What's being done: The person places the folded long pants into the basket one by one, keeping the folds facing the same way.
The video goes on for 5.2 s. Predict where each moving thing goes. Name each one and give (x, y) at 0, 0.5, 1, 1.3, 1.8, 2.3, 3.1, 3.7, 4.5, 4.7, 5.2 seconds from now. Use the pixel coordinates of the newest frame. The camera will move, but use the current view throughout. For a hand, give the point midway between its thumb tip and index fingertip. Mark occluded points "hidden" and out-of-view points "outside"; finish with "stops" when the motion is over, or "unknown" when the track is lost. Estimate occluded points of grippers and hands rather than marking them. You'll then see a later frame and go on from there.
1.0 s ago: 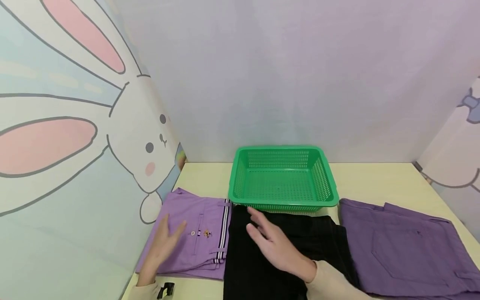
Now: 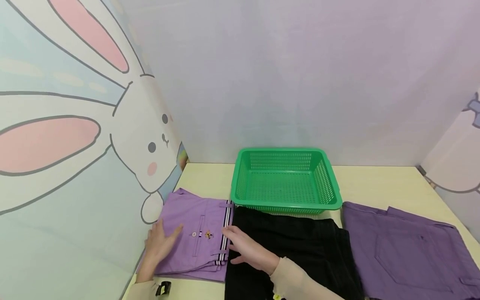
light purple folded pants with striped waistband: (191, 236) (191, 236) (191, 236) (191, 236) (191, 236) (190, 236) (186, 237) (187, 238) (182, 233) (183, 231) (186, 222)
left hand: (168, 225) (164, 224) (165, 227) (166, 227) (166, 228) (159, 228) (148, 234) (150, 234) (150, 229) (148, 227) (148, 221)
right hand: (222, 230) (222, 232) (224, 230) (221, 232) (218, 239) (213, 240) (216, 236) (213, 243) (209, 229) (210, 225) (218, 212)

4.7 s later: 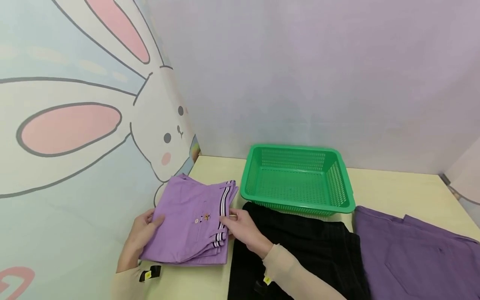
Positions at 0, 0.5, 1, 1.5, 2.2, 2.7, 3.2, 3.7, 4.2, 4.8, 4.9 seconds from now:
light purple folded pants with striped waistband: (191, 221) (195, 213) (208, 205) (223, 196) (248, 189) (262, 185) (272, 182) (283, 180) (288, 176) stops
left hand: (159, 214) (159, 209) (170, 201) (184, 191) (209, 183) (224, 180) (236, 176) (247, 170) (253, 166) (256, 164) (257, 163)
right hand: (218, 217) (226, 205) (245, 193) (265, 184) (289, 179) (302, 177) (315, 175) (323, 174) (329, 169) stops

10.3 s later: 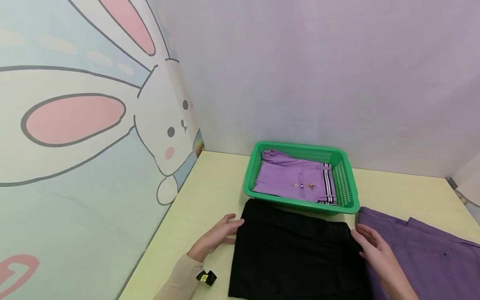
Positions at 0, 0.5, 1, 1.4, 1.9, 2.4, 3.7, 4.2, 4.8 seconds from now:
black folded pants: (299, 253) (299, 253) (300, 252) (300, 252) (300, 252) (302, 251) (307, 251) (310, 247) (310, 234)
left hand: (239, 220) (247, 229) (246, 233) (246, 234) (246, 233) (248, 230) (247, 219) (243, 213) (241, 198)
right hand: (361, 227) (361, 236) (358, 241) (357, 244) (356, 241) (363, 238) (377, 228) (382, 221) (381, 203)

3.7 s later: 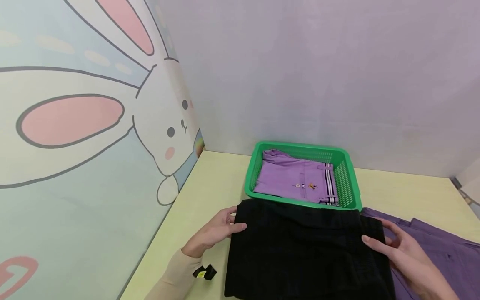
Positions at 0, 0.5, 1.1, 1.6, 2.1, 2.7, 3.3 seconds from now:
black folded pants: (308, 253) (311, 248) (312, 235) (310, 212) (308, 197) (306, 184) (306, 176)
left hand: (248, 220) (244, 213) (242, 199) (247, 183) (252, 169) (254, 158) (256, 151)
right hand: (380, 229) (385, 222) (384, 203) (382, 189) (374, 176) (365, 166) (366, 155)

